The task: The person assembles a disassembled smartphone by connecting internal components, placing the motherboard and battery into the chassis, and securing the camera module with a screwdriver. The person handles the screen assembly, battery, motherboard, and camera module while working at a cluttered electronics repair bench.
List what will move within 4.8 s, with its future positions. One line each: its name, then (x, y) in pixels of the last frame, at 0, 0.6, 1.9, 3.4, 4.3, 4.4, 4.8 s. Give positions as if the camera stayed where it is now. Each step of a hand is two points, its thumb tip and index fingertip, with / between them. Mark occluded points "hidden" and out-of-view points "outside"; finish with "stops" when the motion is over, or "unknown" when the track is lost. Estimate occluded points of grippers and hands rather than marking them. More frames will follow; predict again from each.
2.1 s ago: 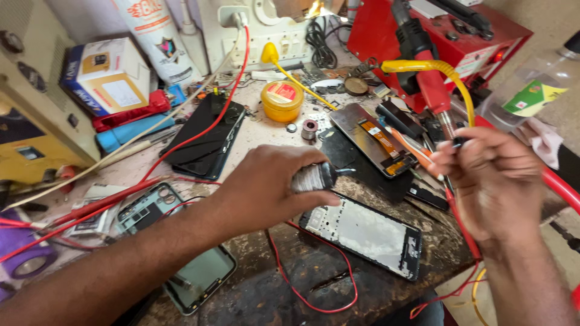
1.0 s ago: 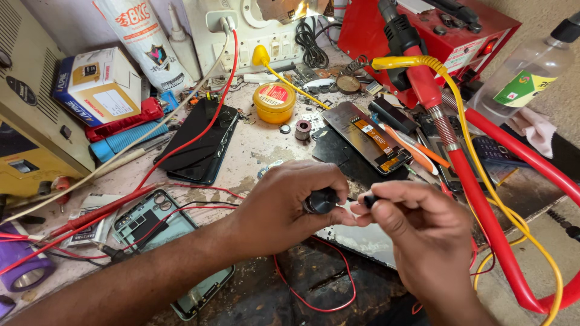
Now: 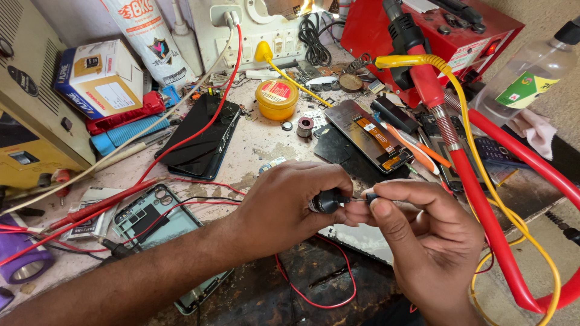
green and white glue tube: (326, 201) (325, 202) (322, 205) (235, 198) (349, 212) stops
small black glue cap: (371, 196) (369, 195) (352, 202) (359, 195) (388, 202) stops
left hand: (345, 221)/(343, 193) (349, 221)/(342, 191) (349, 239)/(340, 196) (344, 216)/(342, 164) (369, 234)/(368, 197) (371, 236)/(369, 199) (372, 238)/(370, 200)
right hand: (381, 208)/(380, 189) (381, 209)/(381, 192) (362, 216)/(360, 198) (375, 204)/(372, 187) (402, 206)/(395, 190) stops

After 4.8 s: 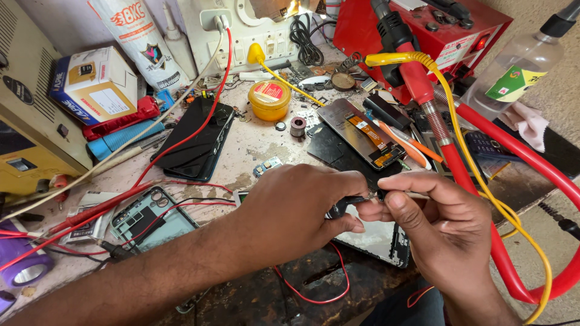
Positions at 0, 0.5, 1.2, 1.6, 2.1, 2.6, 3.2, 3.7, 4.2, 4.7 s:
green and white glue tube: (337, 209) (336, 209) (239, 204) (244, 198) (208, 145) (242, 145) stops
small black glue cap: (381, 194) (380, 195) (354, 202) (357, 206) (319, 166) (284, 130) hidden hidden hidden hidden
black phone chassis with battery: (372, 237) (372, 237) (372, 237) (372, 237) (372, 237) (372, 237) (354, 201) (343, 186) (344, 187) (345, 176)
screen assembly with orange flex cable: (361, 134) (361, 134) (361, 134) (361, 134) (361, 134) (361, 134) (356, 126) (412, 144) (462, 181) (521, 170)
left hand: (362, 232)/(360, 195) (358, 230)/(355, 194) (344, 225)/(344, 164) (336, 204)/(340, 171) (284, 151)/(288, 119) (301, 237)/(318, 159) (311, 209)/(332, 127) (301, 169)/(322, 120) (293, 187)/(325, 130) (289, 165)/(315, 120)
right hand: (394, 199)/(387, 182) (391, 202)/(385, 185) (365, 209)/(369, 197) (359, 218)/(369, 204) (394, 198)/(381, 198) (403, 170)/(413, 161) (356, 159)/(378, 114) (429, 171)/(397, 132) (540, 202)/(459, 168) (536, 206)/(535, 158)

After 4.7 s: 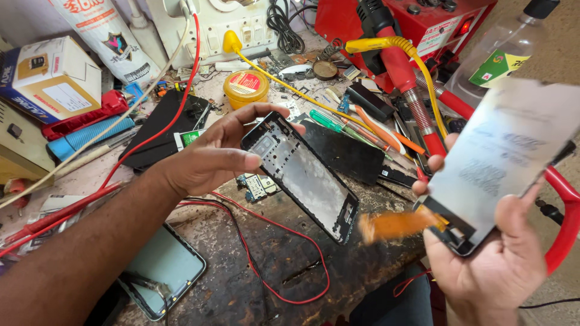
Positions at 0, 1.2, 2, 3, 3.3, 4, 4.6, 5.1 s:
black phone chassis with battery: (303, 177) (296, 171) (298, 177) (317, 190) (319, 193) (325, 184) (322, 187) (318, 196)
screen assembly with orange flex cable: (494, 163) (445, 167) (398, 188) (356, 184) (345, 188) (342, 184) (330, 192) (327, 189)
left hand: (258, 162)/(288, 112) (255, 151)/(284, 98) (262, 155)/(290, 104) (304, 183)/(319, 111) (309, 174)/(318, 115) (304, 155)/(311, 115) (302, 153)/(310, 118) (293, 155)/(310, 110)
right hand: (513, 197)/(513, 145) (419, 223)/(458, 169) (388, 253)/(419, 188) (371, 268)/(380, 169) (370, 255)/(369, 166) (353, 245)/(363, 158) (347, 254)/(356, 157) (367, 205)/(379, 149)

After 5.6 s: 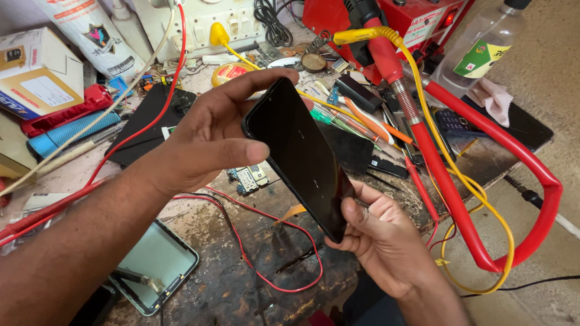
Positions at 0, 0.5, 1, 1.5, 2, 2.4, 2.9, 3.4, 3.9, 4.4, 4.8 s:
black phone chassis with battery: (297, 161) (309, 143) (315, 144) (317, 143) (321, 142) (315, 153) (336, 152) (325, 160) (313, 165) (361, 150) (353, 207)
screen assembly with orange flex cable: (299, 158) (309, 141) (317, 144) (319, 143) (323, 143) (317, 153) (420, 117) (352, 163) (371, 225) (414, 234) (432, 259)
thin red wire: (295, 291) (295, 291) (295, 291) (295, 291) (295, 291) (295, 291) (295, 291) (295, 291) (295, 291) (295, 291) (294, 269)
left hand: (262, 155)/(290, 75) (298, 143)/(301, 73) (289, 131)/(296, 117) (296, 121)/(303, 95) (302, 137)/(302, 126) (290, 147)/(281, 139) (286, 172)/(293, 99) (288, 140)/(300, 112) (277, 126)/(286, 120) (291, 132)/(300, 128) (284, 246)/(265, 239)
right hand: (351, 203)/(333, 188) (352, 182)/(357, 157) (357, 173)/(364, 148) (363, 173)/(363, 153) (364, 175)/(370, 153) (356, 181)/(367, 163) (385, 180)/(396, 172) (345, 213)/(391, 134) (430, 174)/(369, 152) (395, 175)/(384, 169) (390, 209)/(381, 201)

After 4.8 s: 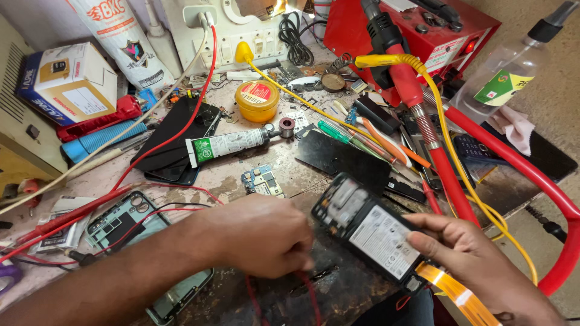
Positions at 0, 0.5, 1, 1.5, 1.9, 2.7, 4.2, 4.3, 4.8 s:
black phone chassis with battery: (372, 232) (337, 253) (330, 256) stops
screen assembly with orange flex cable: (453, 292) (398, 281) (322, 255) stops
blue phone motherboard: (263, 183) (263, 183) (269, 181) (279, 140) (271, 125) (275, 218) (279, 263) stops
thin red wire: (311, 292) (277, 315) stops
left hand: (302, 267)/(283, 259) (268, 217)/(256, 172) (273, 195)/(257, 170) (280, 116)/(293, 134) (274, 102)/(278, 125) (284, 202)/(299, 191) (284, 249)/(291, 233) (285, 249)/(290, 231) (282, 260)/(288, 228)
right hand: (409, 236)/(400, 226) (359, 236)/(353, 223) (379, 221)/(365, 208) (371, 272)/(368, 204) (326, 199)/(331, 187) (329, 156)/(319, 153) (328, 276)/(324, 240) (320, 282)/(317, 241) (315, 286)/(305, 257)

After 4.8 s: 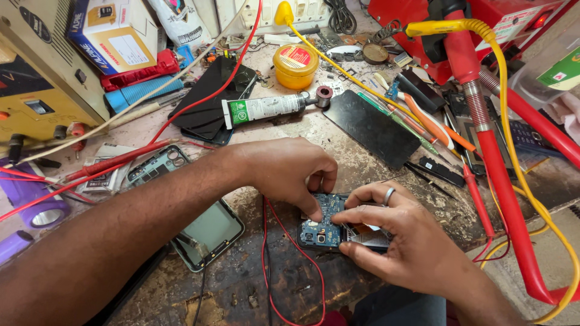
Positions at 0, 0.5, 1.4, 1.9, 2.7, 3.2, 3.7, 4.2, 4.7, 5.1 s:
blue phone motherboard: (323, 221) (322, 221) (329, 219) (332, 220) (325, 171) (324, 172) (327, 171) (347, 174) (321, 205) (323, 215)
left hand: (313, 222)/(321, 191) (309, 229)/(320, 190) (314, 240)/(324, 184) (317, 256)/(317, 188) (325, 156)/(305, 160) (323, 155)/(303, 160) (324, 154)/(303, 160) (348, 216)/(348, 174) (280, 229)/(303, 168) (297, 251)/(310, 173)
right hand: (346, 251)/(338, 221) (340, 246)/(337, 218) (358, 179)/(348, 157) (344, 199)/(340, 189) (357, 163)/(342, 157) (336, 186)/(332, 172) (351, 149)/(336, 165) (363, 149)/(348, 136) (333, 187)/(322, 180) (332, 200)/(324, 192)

